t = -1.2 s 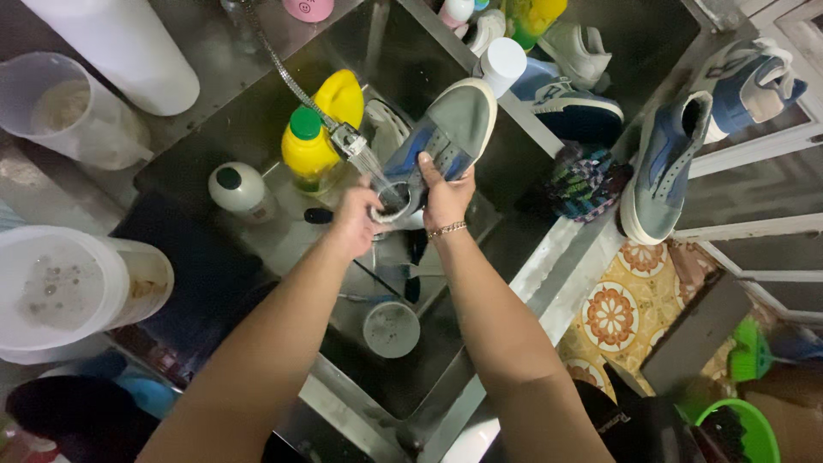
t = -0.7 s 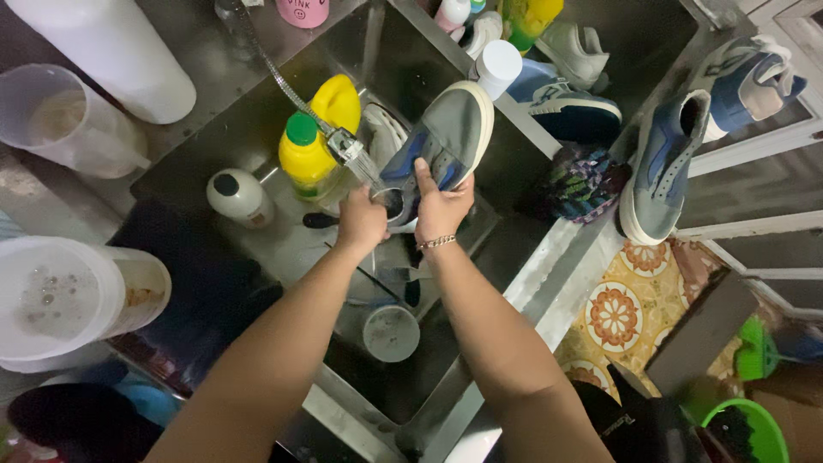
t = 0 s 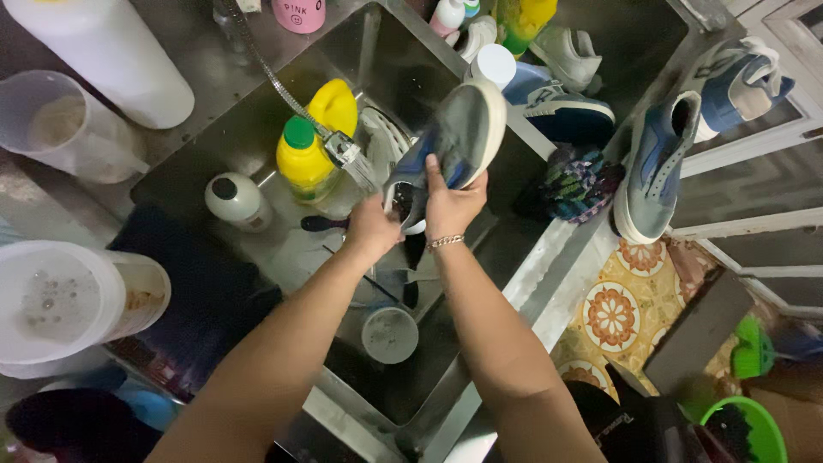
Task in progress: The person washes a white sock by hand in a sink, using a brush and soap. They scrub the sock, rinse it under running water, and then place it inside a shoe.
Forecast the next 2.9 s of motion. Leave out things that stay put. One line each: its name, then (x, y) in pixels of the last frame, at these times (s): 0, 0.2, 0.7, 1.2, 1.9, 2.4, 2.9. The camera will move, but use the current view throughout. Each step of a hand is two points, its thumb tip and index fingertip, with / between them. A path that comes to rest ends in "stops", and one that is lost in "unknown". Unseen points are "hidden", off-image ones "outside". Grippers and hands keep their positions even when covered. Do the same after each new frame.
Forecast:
grey and blue laceless sneaker: (445, 152) (442, 147) (425, 149) (354, 258) (593, 180) (589, 193) (601, 183)
left hand: (394, 216)/(391, 205) (393, 214)/(389, 215) (397, 205)/(407, 201) (429, 185)/(448, 177) (380, 197)/(386, 187) (363, 199)/(365, 182) (396, 146)/(395, 128)
right hand: (429, 159)/(454, 154) (429, 158)/(454, 152) (423, 166)/(447, 147) (367, 282)/(355, 268) (588, 171)/(625, 159) (603, 177)/(632, 160) (499, 346)/(487, 341)

